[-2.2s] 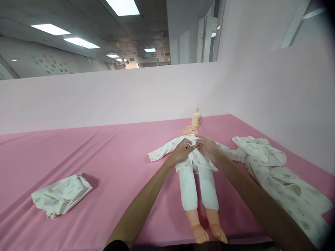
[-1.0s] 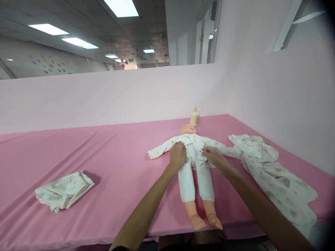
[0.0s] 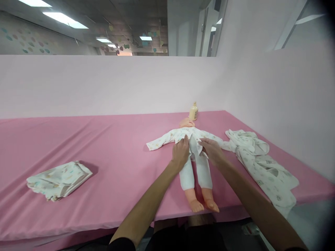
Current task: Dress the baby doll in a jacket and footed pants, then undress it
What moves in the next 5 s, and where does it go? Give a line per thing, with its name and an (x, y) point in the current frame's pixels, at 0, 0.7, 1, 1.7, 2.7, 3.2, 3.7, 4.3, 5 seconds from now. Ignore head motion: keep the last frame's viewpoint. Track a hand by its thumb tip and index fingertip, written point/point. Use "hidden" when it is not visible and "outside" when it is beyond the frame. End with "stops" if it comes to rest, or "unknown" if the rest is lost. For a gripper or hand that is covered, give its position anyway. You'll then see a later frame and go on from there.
left hand: (185, 143)/(185, 136) (186, 146)/(189, 139) (187, 146)/(188, 141) (187, 143)/(189, 142) (187, 146)/(189, 140) (188, 146)/(190, 141) (187, 147)/(190, 144) (189, 148)/(191, 144) (189, 144)/(190, 148)
right hand: (197, 143)/(197, 143) (192, 143)/(190, 143) (192, 142)/(191, 148) (190, 141)/(191, 139) (192, 144)/(194, 147) (196, 145)/(196, 145) (196, 146)/(196, 145) (192, 144)/(192, 146) (192, 141)/(194, 142)

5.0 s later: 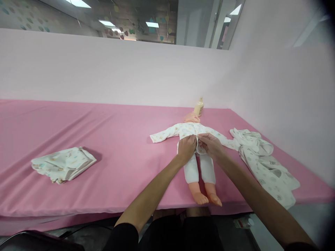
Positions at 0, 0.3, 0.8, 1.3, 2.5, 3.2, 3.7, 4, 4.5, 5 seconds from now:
white printed baby jacket: (194, 132) (195, 132) (195, 131) (195, 130) (195, 130) (197, 131) (199, 131) (196, 135) (198, 137) (200, 138)
left hand: (194, 139)/(194, 142) (194, 138)/(194, 142) (196, 139)/(196, 141) (197, 137)/(196, 141) (198, 137)/(195, 138) (196, 142)/(197, 136) (194, 139)/(197, 141) (197, 151)/(196, 153) (180, 152)/(182, 142) (182, 155)/(186, 153)
right hand: (198, 136)/(199, 137) (197, 136)/(197, 136) (199, 137)/(195, 136) (200, 140)/(194, 135) (198, 143)/(195, 135) (212, 139)/(208, 139) (209, 141)/(209, 146) (206, 155)/(203, 159) (218, 156)/(213, 154) (217, 159)/(214, 163)

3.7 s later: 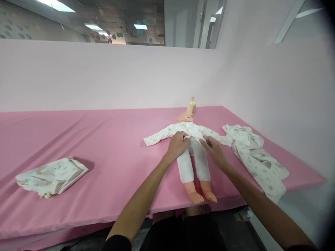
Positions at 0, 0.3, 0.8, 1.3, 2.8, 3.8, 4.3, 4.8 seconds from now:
white printed baby jacket: (189, 131) (188, 135) (190, 137) (191, 137) (192, 141) stops
white printed baby pants: (52, 176) (52, 176) (52, 176) (52, 176) (126, 186) outside outside outside
left hand: (186, 139)/(189, 141) (190, 150)/(190, 153) (173, 153)/(176, 143) (176, 156)/(180, 153) (123, 198)/(124, 182) outside/(197, 247) outside outside
right hand: (201, 140)/(202, 145) (199, 154)/(197, 158) (212, 153)/(206, 152) (210, 157)/(209, 161) (201, 235)/(202, 209) outside outside outside/(269, 247)

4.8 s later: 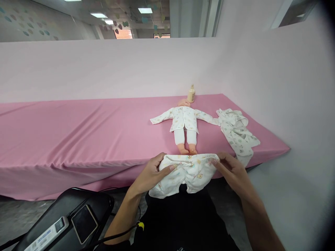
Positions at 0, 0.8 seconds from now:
white printed baby pants: (184, 173) (182, 186)
left hand: (175, 165)/(171, 165) (188, 171)/(180, 172)
right hand: (213, 161)/(213, 162) (191, 180)/(190, 174)

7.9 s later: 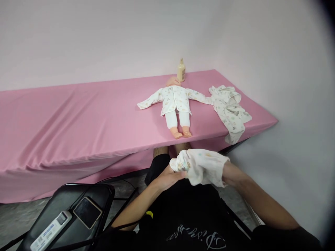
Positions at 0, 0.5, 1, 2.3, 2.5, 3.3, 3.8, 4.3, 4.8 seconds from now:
white printed baby pants: (200, 167) (196, 164) (185, 165) (175, 148) (175, 145) (175, 144) (178, 141) (178, 135) (178, 136)
left hand: (187, 174)/(192, 165) (197, 172)/(196, 163) (180, 159)/(182, 158) (168, 132)/(172, 130) (167, 127)/(173, 125) (165, 122)/(169, 118) (163, 123)/(166, 118) (163, 122)/(171, 116) (163, 123)/(169, 117)

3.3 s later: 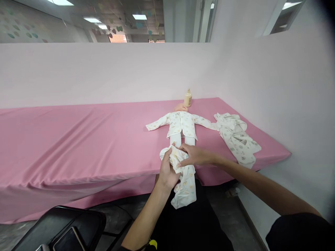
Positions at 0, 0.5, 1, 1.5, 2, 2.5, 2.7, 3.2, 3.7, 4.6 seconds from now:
white printed baby pants: (183, 173) (185, 170) (186, 163) (186, 164) (186, 162) (184, 161) (184, 160) (185, 161) (188, 158) (183, 159)
left hand: (174, 148)/(177, 143) (172, 149)/(174, 144) (171, 148)/(179, 142) (171, 149)/(177, 143) (172, 151)/(176, 145) (169, 165)/(171, 159) (170, 177)/(171, 172) (195, 138)/(191, 138) (194, 137)/(192, 134) (188, 143)/(193, 141)
right hand: (179, 166)/(179, 154) (183, 154)/(182, 153) (184, 148)/(185, 145) (185, 158)/(181, 153) (185, 144)/(186, 144) (184, 136)/(182, 133) (184, 142)/(184, 135) (200, 164)/(205, 167) (205, 157)/(211, 163) (192, 157)/(192, 156)

